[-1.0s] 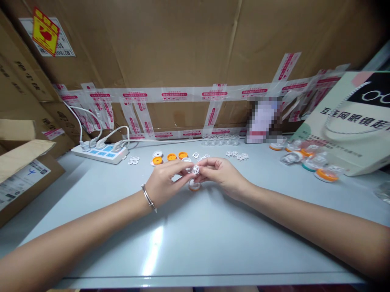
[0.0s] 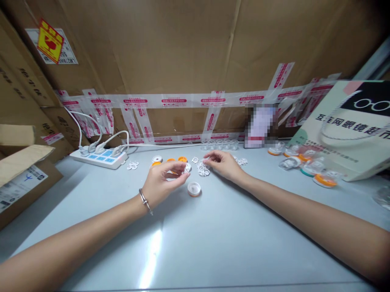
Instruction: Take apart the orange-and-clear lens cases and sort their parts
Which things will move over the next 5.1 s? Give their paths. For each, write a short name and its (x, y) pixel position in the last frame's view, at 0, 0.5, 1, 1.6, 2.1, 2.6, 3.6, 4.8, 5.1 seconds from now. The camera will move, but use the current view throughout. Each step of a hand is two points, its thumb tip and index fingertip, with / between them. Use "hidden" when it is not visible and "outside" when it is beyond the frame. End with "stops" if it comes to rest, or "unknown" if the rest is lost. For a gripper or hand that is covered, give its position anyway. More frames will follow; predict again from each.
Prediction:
white lens holder stem: (188, 168) (192, 170) (211, 150) (242, 159) hidden hidden hidden hidden hidden
white round cap insert: (194, 188) (194, 188) (194, 188) (194, 188) (194, 187) (197, 189) (178, 161) stops
left hand: (188, 174)/(189, 168) (191, 175)/(193, 175) (192, 177)/(192, 172) (190, 180)/(191, 173) (196, 198)/(190, 187) (195, 200)/(194, 190) (194, 200)/(193, 192) (193, 192)/(193, 190) (193, 191)/(193, 192)
right hand: (203, 161)/(204, 159) (197, 172)/(193, 172) (212, 153)/(213, 151) (237, 160)/(245, 161) (200, 194)/(199, 179) (196, 200)/(196, 191) (177, 165)/(176, 158) (196, 199)/(193, 191) (195, 198)/(192, 190)

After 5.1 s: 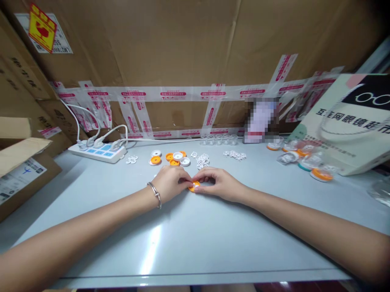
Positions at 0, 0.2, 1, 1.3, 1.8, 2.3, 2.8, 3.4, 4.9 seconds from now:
tiny white gear: hidden hidden hidden hidden hidden hidden (193, 185) (160, 172) hidden
left hand: (192, 185)/(192, 186) (190, 183)/(191, 185) (189, 184)/(190, 187) (187, 185)/(188, 188) (186, 186)/(187, 187) (189, 187)/(189, 187) (188, 187)/(187, 188) (162, 169)/(163, 172) (194, 185)/(197, 187)

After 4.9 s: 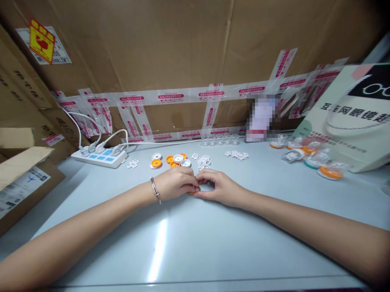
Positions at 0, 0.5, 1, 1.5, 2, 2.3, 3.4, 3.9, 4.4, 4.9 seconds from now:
tiny white gear: hidden hidden hidden (194, 189) (167, 181) (164, 189) hidden hidden hidden hidden
left hand: (195, 188)/(199, 190) (197, 191)/(196, 190) (195, 189)/(196, 191) (192, 193)/(195, 196) (169, 180)/(171, 184) (165, 188)/(166, 192) (195, 187)/(190, 188) (195, 189)/(188, 190) (196, 190)/(188, 191) (189, 178)/(185, 181)

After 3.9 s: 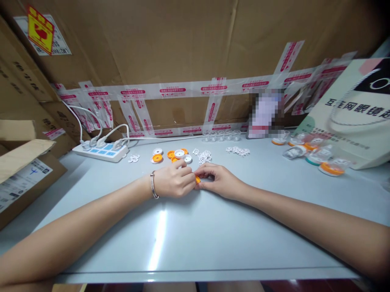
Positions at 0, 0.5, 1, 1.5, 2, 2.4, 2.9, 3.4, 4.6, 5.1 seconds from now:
orange and white lens case cap: (196, 181) (197, 181) (193, 180) (193, 181) (193, 180) (194, 181) (193, 179) (149, 146) (149, 150) (149, 150)
left hand: (196, 183)/(188, 184) (196, 183)/(188, 185) (189, 172)/(186, 175) (125, 167)/(124, 171) (131, 171)/(126, 172) (186, 188)/(188, 173) (192, 185)/(192, 177) (152, 149)/(149, 146) (196, 182)/(198, 181) (194, 182)/(198, 184)
right hand: (195, 186)/(192, 180) (195, 186)/(193, 180) (195, 187)/(191, 180) (195, 187)/(191, 179) (196, 187)/(192, 178) (196, 190)/(193, 174) (197, 190)/(197, 170) (197, 187)/(197, 170) (219, 150)/(221, 156) unknown

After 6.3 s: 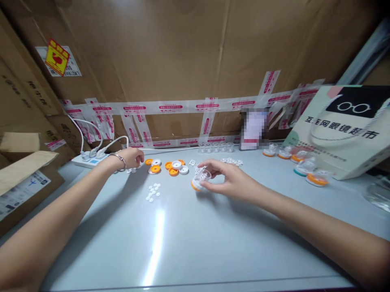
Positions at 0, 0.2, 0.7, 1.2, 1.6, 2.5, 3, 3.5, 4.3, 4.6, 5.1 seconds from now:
orange and white lens case cap: (197, 184) (193, 189) (190, 191) (189, 189) stops
clear lens case cup: (202, 175) (199, 181) (192, 184) (190, 182) (189, 182) (187, 184) (188, 183) (188, 182) (198, 138) (195, 142) (193, 147)
white lens holder with baskets: (201, 178) (198, 182) (191, 185) (190, 183) stops
left hand: (137, 164)/(142, 163) (139, 166)/(142, 166) (137, 168)/(143, 164) (136, 166)/(141, 162) (184, 185)/(187, 172) (193, 197)/(188, 183) (195, 196)/(189, 178) stops
right hand: (203, 184)/(198, 170) (198, 189)/(198, 176) (193, 192)/(188, 178) (193, 190)/(191, 177) (190, 193)/(190, 175) (186, 191)/(193, 186) (184, 191)/(195, 183) (188, 189)/(190, 183) (196, 141)/(197, 136) (192, 147)/(193, 143) (192, 144)/(194, 143)

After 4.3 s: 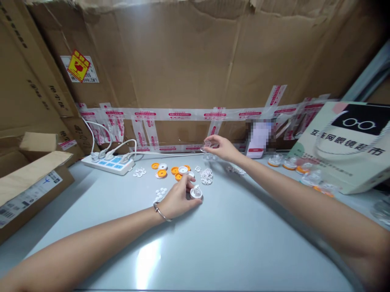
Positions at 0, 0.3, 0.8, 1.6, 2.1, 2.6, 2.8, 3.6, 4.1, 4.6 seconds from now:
clear lens case cup: (207, 146) (202, 149) (202, 154) (205, 154) (205, 154) (205, 154) (205, 154) (205, 154) (201, 151) (202, 152)
white lens holder with baskets: (197, 189) (197, 189) (197, 188) (197, 186) (198, 186) (202, 180) (203, 178) (204, 183) (202, 190) (201, 186)
left hand: (200, 202)/(196, 184) (200, 202)/(196, 184) (201, 202)/(196, 184) (204, 198)/(199, 190) (203, 197)/(201, 198) (202, 198)/(201, 192) (206, 202)/(203, 189) (200, 188)/(204, 175) (200, 154)/(200, 151) (201, 155)/(200, 152)
right hand: (204, 148)/(205, 143) (199, 153)/(200, 149) (200, 151)/(201, 150) (195, 192)/(195, 188) (198, 190)/(193, 190) (199, 184)/(200, 184) (200, 183)/(201, 183) (204, 187)/(199, 186) (202, 195)/(198, 191) (202, 191)/(197, 185)

